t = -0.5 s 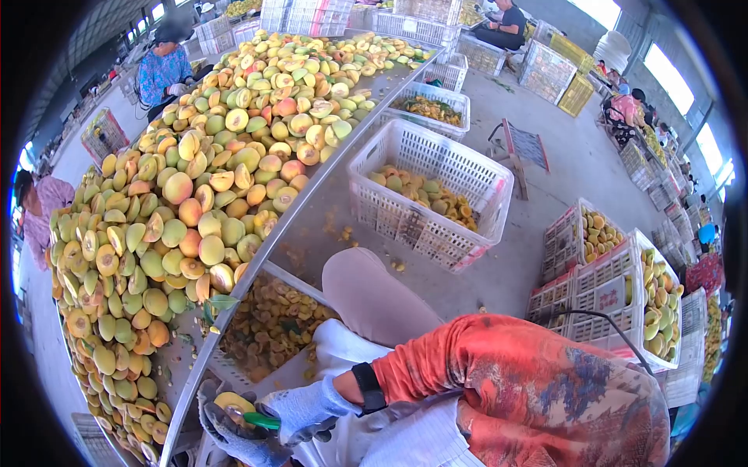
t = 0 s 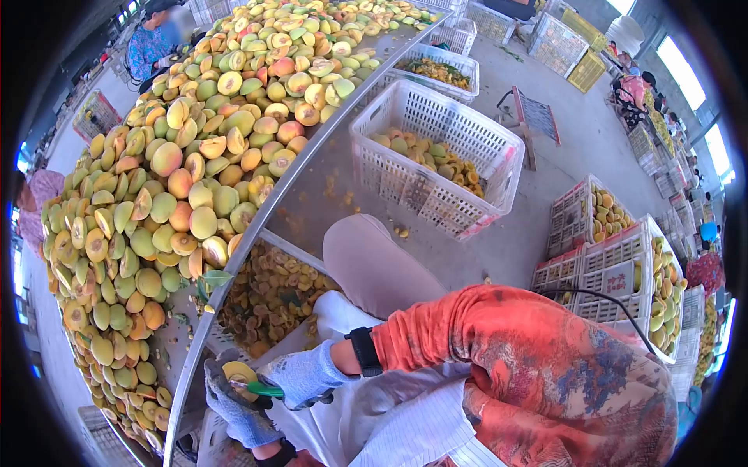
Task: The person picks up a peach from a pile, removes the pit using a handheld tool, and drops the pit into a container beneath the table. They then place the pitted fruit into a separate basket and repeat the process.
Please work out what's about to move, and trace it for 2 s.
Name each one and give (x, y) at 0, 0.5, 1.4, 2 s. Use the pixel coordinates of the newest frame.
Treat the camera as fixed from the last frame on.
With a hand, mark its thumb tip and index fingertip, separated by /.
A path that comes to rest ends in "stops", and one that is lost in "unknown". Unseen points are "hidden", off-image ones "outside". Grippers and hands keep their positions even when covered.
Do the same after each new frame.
yellow peach half: (240, 376) (235, 359) (205, 375) (208, 397)
green-handled pitting tool: (265, 390) (262, 375) (226, 364) (243, 406)
left hand: (213, 371)/(212, 358) (231, 357)/(214, 345) (180, 374)/(190, 357) (184, 395)/(186, 376)
right hand: (291, 411)/(282, 400) (290, 401)/(284, 395) (239, 369)/(224, 348) (256, 412)/(243, 397)

